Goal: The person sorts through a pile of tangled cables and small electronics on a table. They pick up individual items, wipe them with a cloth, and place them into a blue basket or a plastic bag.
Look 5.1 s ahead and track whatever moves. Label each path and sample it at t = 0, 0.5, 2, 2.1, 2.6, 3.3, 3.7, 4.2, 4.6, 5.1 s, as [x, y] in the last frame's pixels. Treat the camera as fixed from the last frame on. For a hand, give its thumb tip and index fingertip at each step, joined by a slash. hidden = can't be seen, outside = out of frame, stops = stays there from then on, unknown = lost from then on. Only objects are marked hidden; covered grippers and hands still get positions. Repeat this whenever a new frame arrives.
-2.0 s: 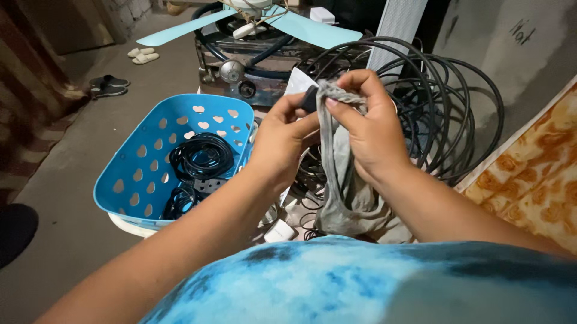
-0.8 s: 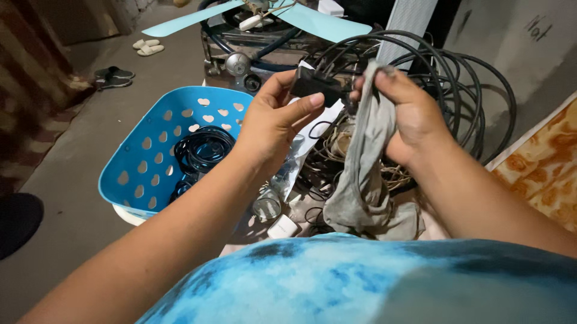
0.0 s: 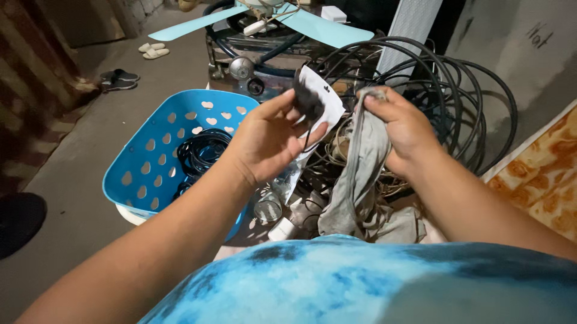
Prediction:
black power adapter with cord: [307, 101] [318, 115] [320, 95] [315, 100] [300, 119] [299, 99] [232, 69] [229, 68] [274, 76] [269, 80]
grey cloth: [361, 176] [358, 164] [334, 181] [341, 180] [350, 174] [341, 211] stops
left hand: [295, 87]/[307, 95] [324, 120]/[334, 123] [304, 90]/[343, 100] [312, 97]/[347, 107] [290, 115]/[297, 133] [284, 91]/[284, 103] [215, 59]/[233, 81] [208, 59]/[217, 74] [253, 74]/[264, 86] [261, 83]/[259, 85]
right hand: [368, 97]/[362, 93] [365, 81]/[354, 80] [307, 108]/[311, 96] [322, 103]/[322, 102] [364, 110]/[350, 96] [311, 114]/[306, 112] [333, 111]/[327, 123] [360, 145]/[365, 144] [311, 75]/[301, 82] [282, 133]/[283, 128]

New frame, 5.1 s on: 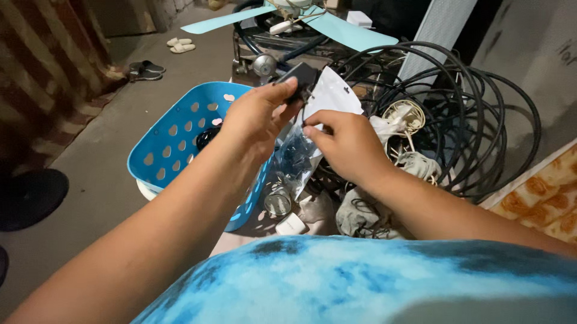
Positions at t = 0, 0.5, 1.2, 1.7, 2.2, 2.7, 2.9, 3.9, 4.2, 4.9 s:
black power adapter with cord: [300, 79] [308, 92] [320, 91] [299, 92] [320, 112] [316, 87] [301, 106] [340, 79] [311, 92] [320, 139]
left hand: [292, 81]/[289, 83] [309, 104]/[302, 92] [300, 91]/[311, 97] [285, 86]/[284, 90] [312, 118]/[314, 103] [298, 83]/[307, 88] [292, 101]/[291, 102] [311, 78]/[324, 86] [294, 91]/[296, 98] [317, 145]/[320, 127]
right hand: [307, 132]/[307, 126] [316, 123]/[314, 117] [338, 105]/[335, 109] [317, 136]/[309, 135] [340, 96]/[349, 93] [319, 128]/[307, 131] [306, 142]/[298, 149] [338, 100]/[337, 107] [317, 138]/[307, 146] [347, 128]/[353, 122]

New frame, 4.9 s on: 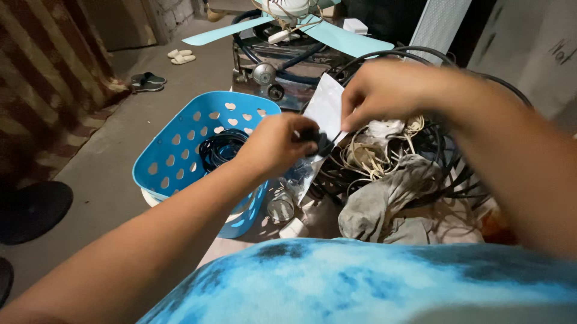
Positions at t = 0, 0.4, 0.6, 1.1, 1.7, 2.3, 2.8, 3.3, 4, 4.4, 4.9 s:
black power adapter with cord: [317, 142] [345, 123] [323, 85] [307, 85] [346, 101] [305, 103] [347, 128] [297, 77] [178, 43] [284, 67] [299, 92]
left hand: [314, 149]/[317, 131] [326, 121]/[336, 113] [301, 84]/[311, 84] [300, 83]/[294, 78] [320, 98]/[335, 92] [294, 102]/[292, 99] [325, 119]/[339, 116] [277, 81]/[285, 89] [161, 46]/[174, 53] [263, 68]/[266, 77] [283, 89]/[286, 95]
right hand: [342, 131]/[349, 125] [350, 101]/[345, 107] [347, 123]/[336, 117] [323, 129]/[323, 129] [348, 80]/[343, 85] [313, 139]/[306, 143] [352, 97]/[349, 109] [320, 142]/[310, 152] [436, 182]/[434, 179] [383, 91]/[377, 89] [316, 123]/[301, 134]

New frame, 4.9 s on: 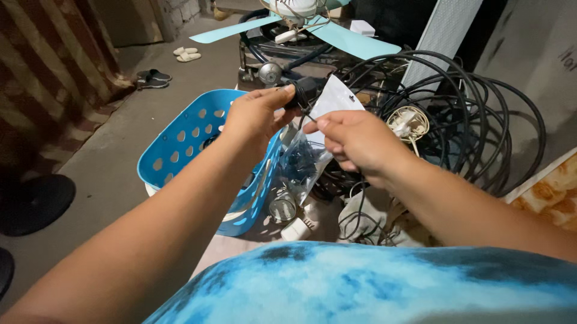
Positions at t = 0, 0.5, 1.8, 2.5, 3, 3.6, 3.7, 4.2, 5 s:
black power adapter with cord: [305, 91] [322, 116] [306, 126] [353, 142] [300, 125] [352, 177] [356, 146] [317, 130] [343, 169]
left hand: [288, 88]/[291, 94] [317, 121]/[314, 106] [306, 131]/[298, 117] [327, 136]/[343, 130] [297, 128]/[293, 123] [335, 170]/[347, 158] [333, 142]/[347, 137] [304, 128]/[306, 131] [329, 166]/[340, 153]
right hand: [321, 122]/[306, 133] [345, 102]/[347, 107] [327, 147]/[324, 154] [350, 123]/[340, 131] [324, 166]/[314, 179] [359, 122]/[359, 124] [357, 109]/[356, 113] [321, 166]/[313, 175] [352, 137]/[353, 140]

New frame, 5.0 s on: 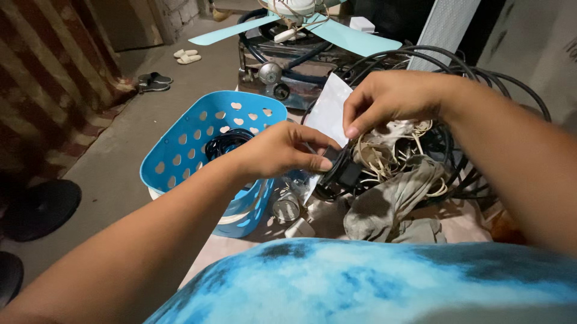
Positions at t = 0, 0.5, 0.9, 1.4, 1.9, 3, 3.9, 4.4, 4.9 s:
black power adapter with cord: [343, 167] [327, 116] [304, 137] [345, 139] [304, 117] [334, 132] [304, 141] [300, 142] [235, 159]
left hand: [328, 165]/[340, 151] [307, 115]/[315, 119] [300, 137]/[296, 134] [323, 138]/[336, 131] [292, 119]/[294, 120] [315, 132]/[321, 137] [304, 148]/[297, 125] [297, 138]/[293, 129] [232, 158]/[232, 150]
right hand: [351, 135]/[353, 138] [327, 152]/[315, 153] [327, 160]/[325, 167] [353, 110]/[348, 116] [315, 160]/[303, 166] [343, 131]/[334, 130] [309, 135]/[299, 139] [305, 133]/[302, 125] [271, 124]/[264, 125]

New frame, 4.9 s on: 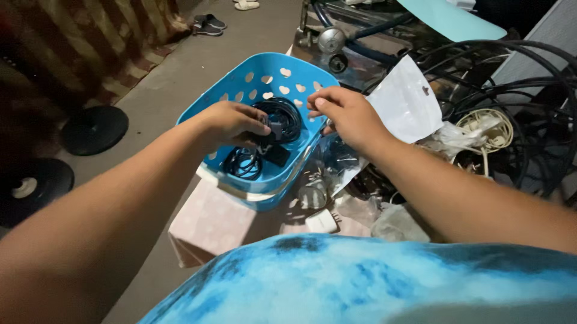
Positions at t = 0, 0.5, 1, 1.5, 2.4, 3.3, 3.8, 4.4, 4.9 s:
black power adapter with cord: [267, 133] [298, 131] hidden hidden hidden hidden hidden hidden hidden
grey cloth: [398, 223] [398, 223] [398, 223] [448, 225] [465, 159] [505, 164] [462, 177] [450, 187] [485, 211]
white round lamp socket with wire: [312, 193] [312, 193] [312, 193] [315, 189] [362, 205] [405, 140] [416, 140] [418, 157] [462, 127]
left hand: [264, 132]/[266, 121] [306, 143]/[298, 129] [332, 80]/[328, 64] [330, 204]/[312, 204] [348, 201]/[377, 205] [408, 102]/[432, 119] [406, 116]/[437, 131] [425, 127]/[428, 137] [484, 93]/[471, 119]
right hand: [317, 101]/[308, 101] [358, 110]/[349, 108] [389, 152]/[379, 151] [400, 231]/[392, 215] outside/[567, 112] outside [460, 101]/[453, 100] [480, 122]/[467, 124] [471, 140]/[465, 94]

